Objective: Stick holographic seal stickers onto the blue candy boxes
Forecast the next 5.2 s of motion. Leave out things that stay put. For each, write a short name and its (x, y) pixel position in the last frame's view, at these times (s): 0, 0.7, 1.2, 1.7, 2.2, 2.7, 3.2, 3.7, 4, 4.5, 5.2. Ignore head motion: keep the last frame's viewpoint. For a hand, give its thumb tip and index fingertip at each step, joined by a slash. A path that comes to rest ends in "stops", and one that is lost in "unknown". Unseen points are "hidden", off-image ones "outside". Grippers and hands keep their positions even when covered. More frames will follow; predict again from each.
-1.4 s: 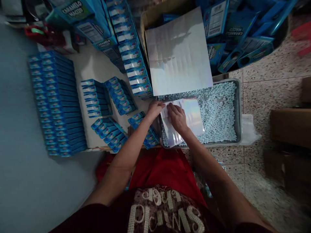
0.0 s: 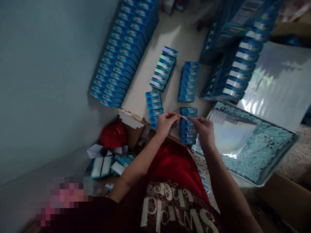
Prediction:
small holographic sticker sheet: (229, 133) (229, 133) (229, 133) (229, 133) (229, 133) (229, 133) (229, 133) (229, 133) (228, 137) (229, 137) (224, 140)
holographic seal sticker: (184, 117) (145, 94) (149, 95) stops
holographic seal sticker: (190, 133) hidden hidden (152, 102) (147, 105) (148, 101) (151, 101) stops
left hand: (181, 114)/(177, 115) (139, 91)/(138, 94) (143, 92)/(142, 94) (141, 102)/(144, 102) (140, 101)/(140, 105) (140, 98)/(139, 101) (145, 99)/(144, 102) (198, 119)/(199, 116) (232, 121)/(236, 116) (240, 120)/(241, 120) (240, 124)/(239, 124)
right hand: (189, 116)/(189, 120) (148, 91)/(151, 93) (151, 91)/(158, 89) (145, 86)/(153, 91) (145, 100)/(153, 97) (147, 96)/(152, 95) (148, 94)/(153, 94) (188, 128)/(189, 120) (224, 144)/(231, 140) (246, 127)/(248, 119) (247, 132)/(244, 129)

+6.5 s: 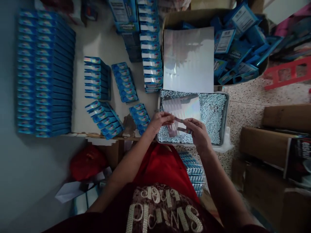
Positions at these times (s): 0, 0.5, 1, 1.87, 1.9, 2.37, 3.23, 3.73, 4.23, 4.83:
holographic seal sticker: (178, 120) (108, 126) (94, 121) (99, 119) stops
holographic seal sticker: (183, 129) hidden hidden hidden hidden (96, 127) (98, 126) (100, 125) (102, 122) (102, 122)
left hand: (174, 115)/(172, 117) (94, 126)/(96, 129) (82, 122)/(82, 123) (90, 119)/(91, 120) (91, 119)/(91, 120) (79, 128)/(89, 128) (84, 128)/(86, 130) (91, 123)/(94, 125) (135, 116)/(134, 113) (181, 100)/(181, 100)
right hand: (184, 121)/(184, 123) (95, 126)/(106, 128) (87, 118)/(94, 120) (92, 116)/(101, 114) (92, 116)/(100, 113) (72, 120)/(85, 119) (90, 123)/(95, 119) (93, 122)/(98, 118) unknown

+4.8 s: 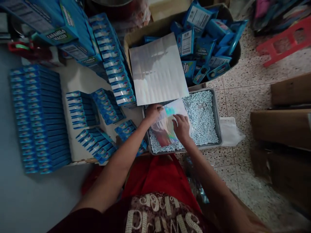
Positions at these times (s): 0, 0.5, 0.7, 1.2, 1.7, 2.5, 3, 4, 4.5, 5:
holographic seal sticker: hidden hidden hidden hidden (171, 125) (110, 158) (94, 158) (98, 155) (97, 151) (97, 151)
holographic seal sticker: hidden hidden hidden hidden hidden (119, 170) hidden hidden (97, 167) (99, 163)
left hand: (163, 109)/(163, 108) (162, 109)/(163, 111) (162, 110)/(163, 111) (162, 110)/(163, 111) (161, 111)/(162, 107) (100, 160)/(104, 160) (81, 165)/(79, 164) (92, 158)/(90, 159) (74, 180)/(87, 173) (83, 171)/(88, 173)
right hand: (173, 119)/(171, 115) (169, 115)/(164, 109) (169, 118)/(165, 114) (167, 115)/(165, 112) (171, 125)/(174, 127) (94, 168)/(108, 164) (86, 158)/(94, 157) (90, 155)/(99, 150) (74, 165)/(87, 160) (89, 164)/(95, 158)

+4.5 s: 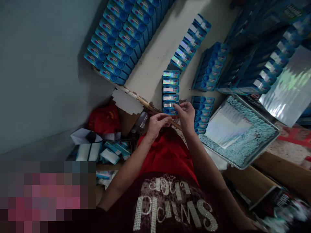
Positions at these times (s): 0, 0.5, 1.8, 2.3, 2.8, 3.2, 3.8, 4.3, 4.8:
small holographic sticker sheet: (227, 126) (227, 126) (227, 126) (228, 128) (227, 132) (226, 131) (226, 131) (232, 130) (230, 128)
holographic seal sticker: (174, 118) (166, 113) (172, 110) stops
left hand: (171, 117)/(168, 117) (162, 112)/(159, 115) (221, 137)/(219, 135) (252, 122)/(252, 122) (255, 122)/(254, 124) (253, 121)/(247, 122) (252, 120)/(245, 122) (259, 122)/(256, 122) (268, 130)/(252, 128)
right hand: (174, 102)/(180, 107) (171, 111)/(178, 109) unknown

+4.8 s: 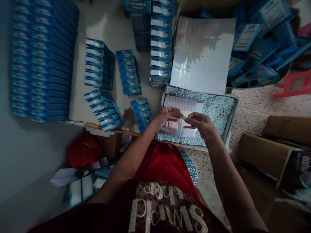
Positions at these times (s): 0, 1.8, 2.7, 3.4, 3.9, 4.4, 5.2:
holographic seal sticker: (183, 117) (136, 102) stops
holographic seal sticker: (189, 127) (134, 112) (134, 110) (138, 108) stops
left hand: (181, 111)/(179, 112) (124, 113)/(130, 114) (127, 110)/(127, 113) unknown
right hand: (184, 119)/(188, 121) (119, 97)/(132, 100) (131, 106)/(138, 104) (142, 107)/(143, 104) (182, 122)/(186, 120) (203, 105)/(203, 98) (200, 112)/(199, 108)

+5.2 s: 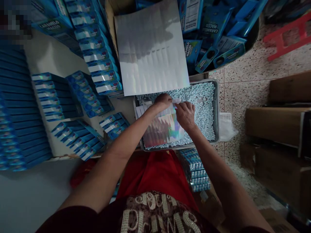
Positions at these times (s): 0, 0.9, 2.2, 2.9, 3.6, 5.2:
small holographic sticker sheet: (163, 124) (160, 119) stops
holographic seal sticker: (175, 102) (165, 130) (115, 134) stops
holographic seal sticker: hidden (172, 146) (120, 141) (122, 141) (105, 153) (119, 136)
left hand: (171, 101)/(170, 106) (154, 132)/(160, 130) (98, 142)/(101, 144) (109, 137)/(106, 141) (93, 159)/(98, 159) unknown
right hand: (176, 110)/(174, 106) (166, 142)/(170, 141) (109, 135)/(114, 135) (109, 132)/(118, 133) (94, 154)/(110, 143) (172, 118)/(176, 113)

